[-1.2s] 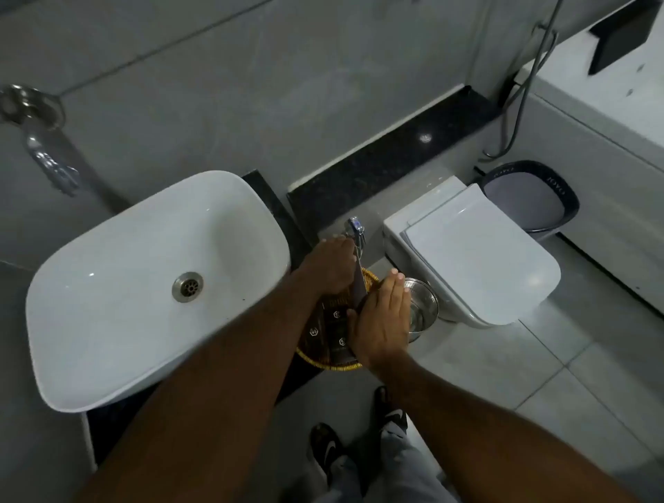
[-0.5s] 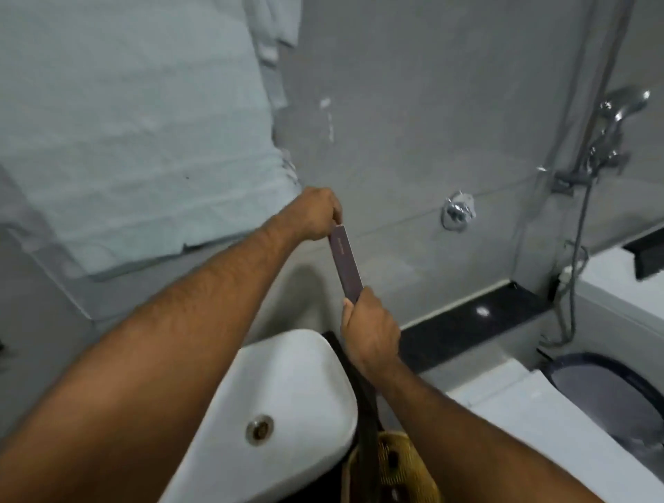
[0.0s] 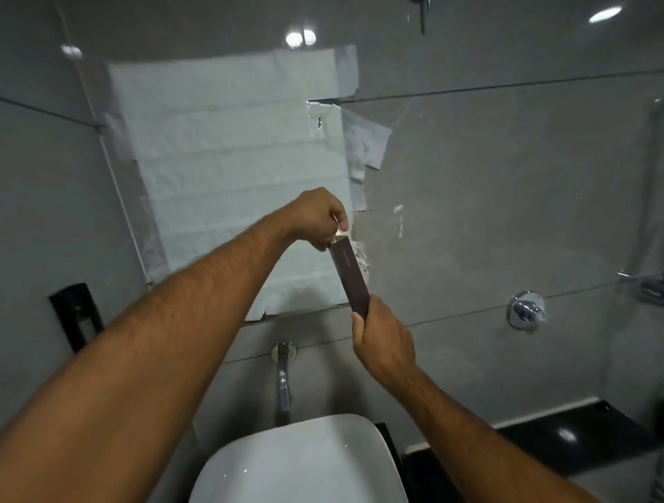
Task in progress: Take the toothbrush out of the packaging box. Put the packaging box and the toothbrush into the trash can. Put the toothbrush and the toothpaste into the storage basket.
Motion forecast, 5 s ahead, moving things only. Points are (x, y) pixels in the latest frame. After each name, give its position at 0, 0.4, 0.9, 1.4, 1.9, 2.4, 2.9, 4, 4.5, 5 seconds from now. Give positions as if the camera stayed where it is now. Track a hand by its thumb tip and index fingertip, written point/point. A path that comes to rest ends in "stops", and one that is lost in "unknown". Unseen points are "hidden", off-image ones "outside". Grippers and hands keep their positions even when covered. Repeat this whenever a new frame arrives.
long brown packaging box: (351, 276) (330, 285) (328, 279) (440, 339) outside outside outside hidden hidden hidden
white toothbrush: hidden hidden (305, 337) (354, 352) outside outside outside outside outside outside
small blue and white toothpaste tube: hidden hidden (311, 342) (360, 387) outside outside outside outside outside outside
left hand: (327, 233)/(343, 234) (312, 311)/(326, 312) (302, 330)/(325, 337) (359, 378)/(371, 382) outside outside outside outside outside outside
right hand: (355, 312)/(366, 304) (351, 265)/(342, 255) (346, 248)/(330, 241) (446, 389)/(445, 365) outside outside outside outside outside outside

